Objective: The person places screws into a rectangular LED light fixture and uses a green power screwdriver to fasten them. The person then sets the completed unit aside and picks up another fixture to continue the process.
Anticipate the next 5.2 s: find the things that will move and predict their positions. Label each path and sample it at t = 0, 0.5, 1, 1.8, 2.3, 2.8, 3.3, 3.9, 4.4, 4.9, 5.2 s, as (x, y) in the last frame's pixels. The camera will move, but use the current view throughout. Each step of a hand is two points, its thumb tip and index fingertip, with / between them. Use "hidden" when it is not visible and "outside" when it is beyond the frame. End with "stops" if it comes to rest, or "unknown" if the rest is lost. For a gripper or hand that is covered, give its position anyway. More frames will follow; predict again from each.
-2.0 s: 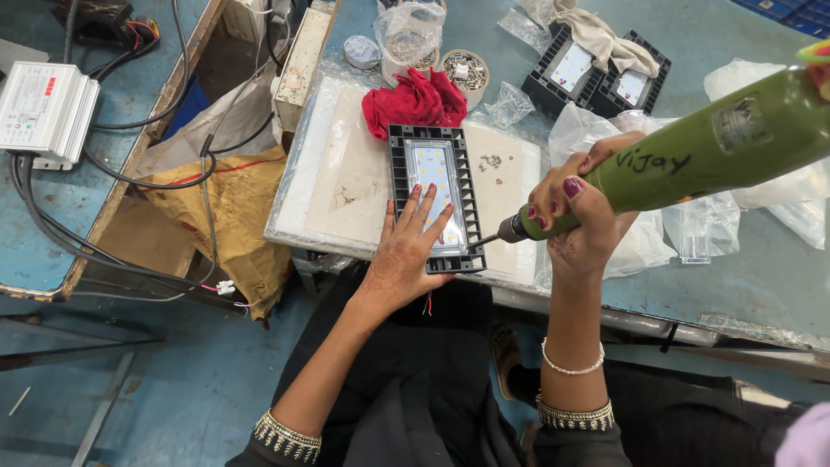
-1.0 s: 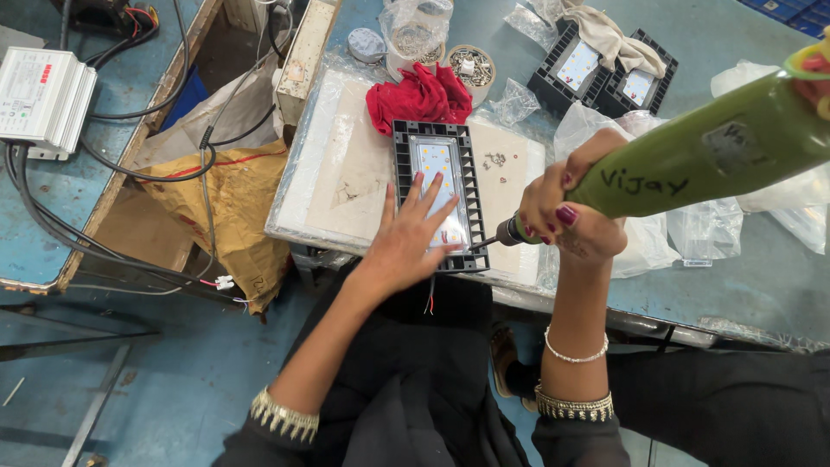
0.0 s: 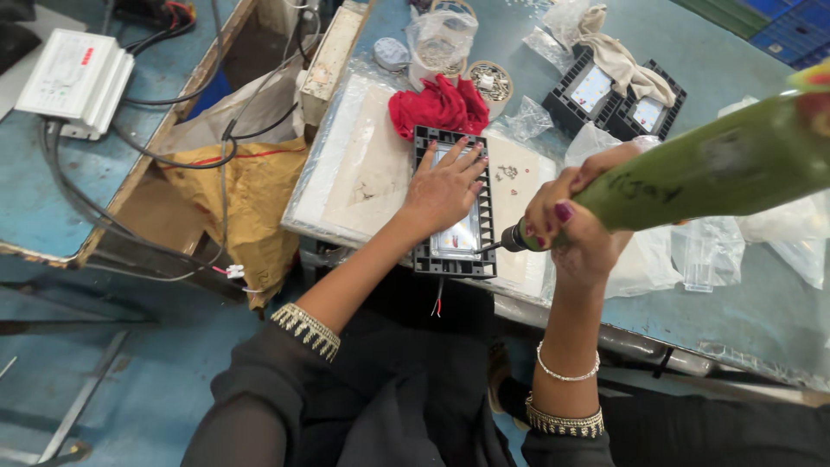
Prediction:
green power screwdriver: (674, 175) (628, 161) (616, 162) (598, 217) (620, 140) (603, 81) (602, 85) (588, 91) (594, 87) (592, 26) (598, 29)
left hand: (480, 186)/(484, 159) (485, 189)/(490, 166) (486, 190)/(491, 167) (490, 195)/(494, 168) (434, 176)/(420, 142) (469, 243)/(417, 195) (469, 244)/(424, 192) (479, 246)/(420, 195) (476, 244)/(420, 193) (474, 227)/(421, 185) (474, 229)/(422, 185)
right hand: (568, 203)/(589, 179) (537, 191)/(554, 171) (527, 162)/(551, 164) (537, 191)/(574, 191) (529, 144)/(545, 151) (528, 91)/(543, 93) (529, 95)/(546, 93) (517, 99)/(531, 108) (522, 97)/(535, 108) (533, 40)/(545, 44) (537, 44)/(548, 48)

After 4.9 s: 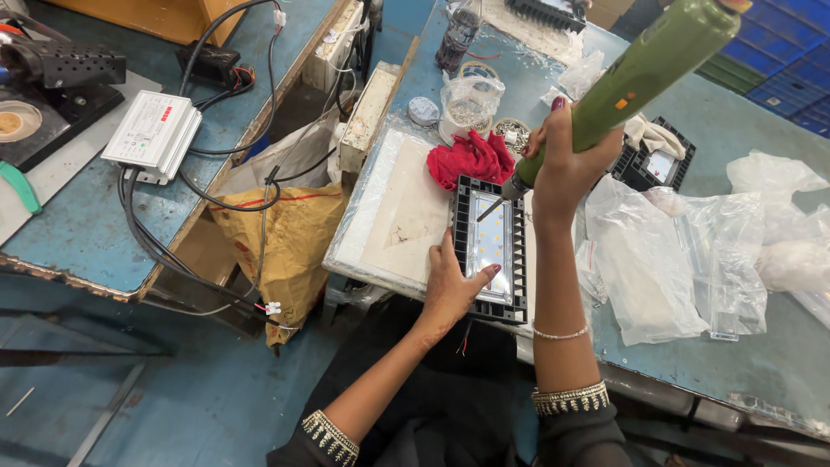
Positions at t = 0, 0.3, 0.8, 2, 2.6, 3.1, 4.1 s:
green power screwdriver: (613, 97) (618, 99) (608, 94) (602, 58) (599, 64) (600, 67) (586, 72)
right hand: (560, 107)/(570, 111) (563, 110)/(572, 113) (554, 109)/(563, 113) (551, 73)/(561, 79) (554, 76)/(564, 80) (556, 75)/(566, 82) (534, 107)/(544, 92)

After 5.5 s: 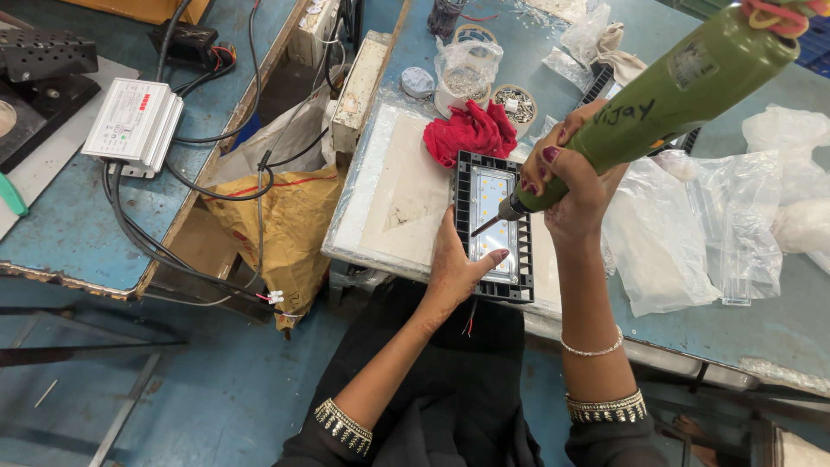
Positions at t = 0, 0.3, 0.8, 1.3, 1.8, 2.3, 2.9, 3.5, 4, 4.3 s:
green power screwdriver: (635, 119) (624, 112) (585, 99) (588, 89) (773, 134) (764, 146) (768, 142) (721, 117) (725, 155) (774, 191)
black rectangular LED fixture: (493, 227) (493, 227) (494, 227) (492, 230) (484, 224) (480, 226) stops
left hand: (505, 253)/(450, 206) (507, 254)/(450, 207) (508, 255)/(451, 206) (503, 257)/(446, 208) (492, 246)/(449, 198) (488, 247)/(447, 201) (479, 239)/(442, 202) (481, 245)/(444, 206) (476, 244)/(441, 208) (474, 241)/(440, 206)
right hand: (555, 152)/(571, 132) (552, 152)/(565, 133) (542, 174)/(541, 147) (528, 174)/(527, 150) (622, 149)/(636, 133) (597, 170)/(614, 151) (600, 175)/(616, 155) (589, 190)/(588, 169) (570, 192)/(584, 169) (606, 217)/(625, 195)

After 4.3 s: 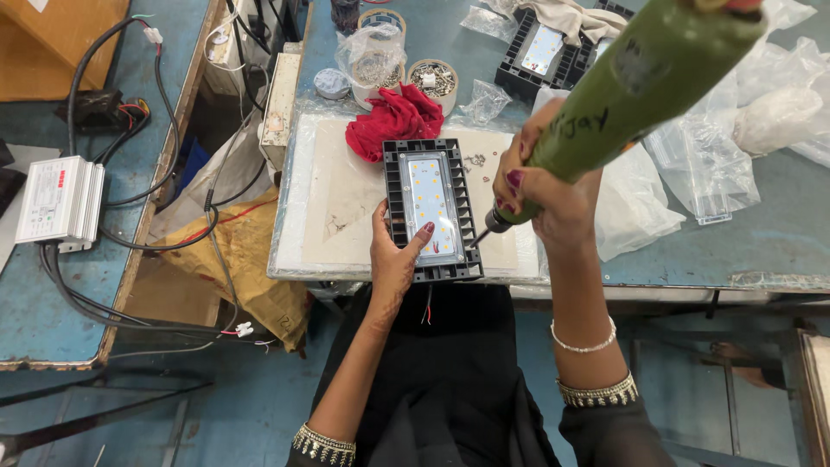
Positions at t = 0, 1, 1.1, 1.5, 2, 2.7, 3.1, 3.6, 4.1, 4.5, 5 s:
green power screwdriver: (597, 117) (578, 138) (585, 134) (598, 158) (570, 144) outside (345, 15) stops
black rectangular LED fixture: (432, 210) (431, 209) (430, 208) (427, 207) (430, 209) (433, 209) (434, 212) (433, 209) (520, 224) (720, 281) (820, 234)
left hand: (431, 226)/(393, 199) (432, 228)/(393, 201) (432, 229)/(394, 202) (437, 230)/(396, 202) (434, 227)/(396, 198) (402, 210)/(389, 194) (396, 210)/(393, 199) (388, 210)/(390, 205) (482, 241)/(451, 209) (588, 301)/(595, 246) (386, 218)/(384, 197)
right hand: (519, 174)/(535, 146) (490, 160)/(512, 168) (488, 165)/(507, 171) (503, 188)/(528, 178) (485, 176)/(501, 173) outside (360, 77)/(374, 19) (390, 199)/(412, 154) (490, 216)/(503, 186) (710, 292)/(680, 267) (821, 209)/outside

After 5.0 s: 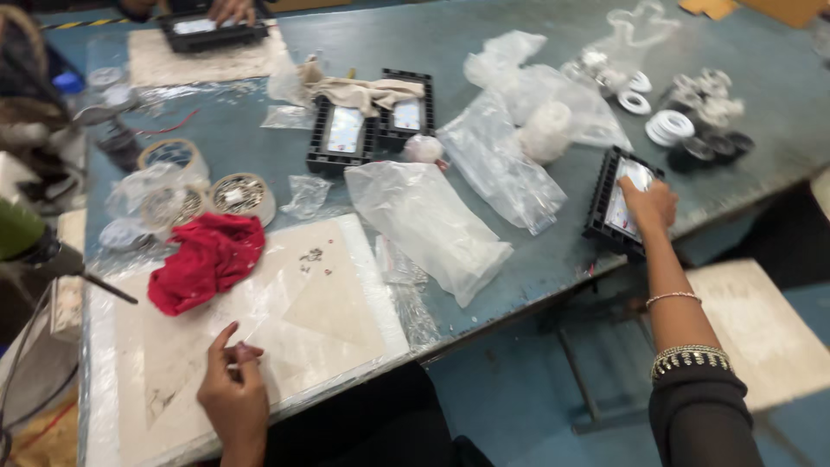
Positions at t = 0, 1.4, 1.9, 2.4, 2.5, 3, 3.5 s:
black rectangular LED fixture: (625, 198) hidden hidden hidden hidden (581, 206) (581, 206)
black rectangular LED fixture: (342, 132) hidden hidden hidden (413, 166) (320, 326) (412, 371)
beige cloth: (361, 92) hidden hidden hidden (325, 169) (247, 283) (334, 177)
left hand: (242, 346)/(233, 324) (302, 303)/(298, 293) (303, 295)/(301, 287) (284, 305)/(278, 294) (269, 314)/(263, 302) (281, 301)/(221, 274) (308, 157)/(311, 150)

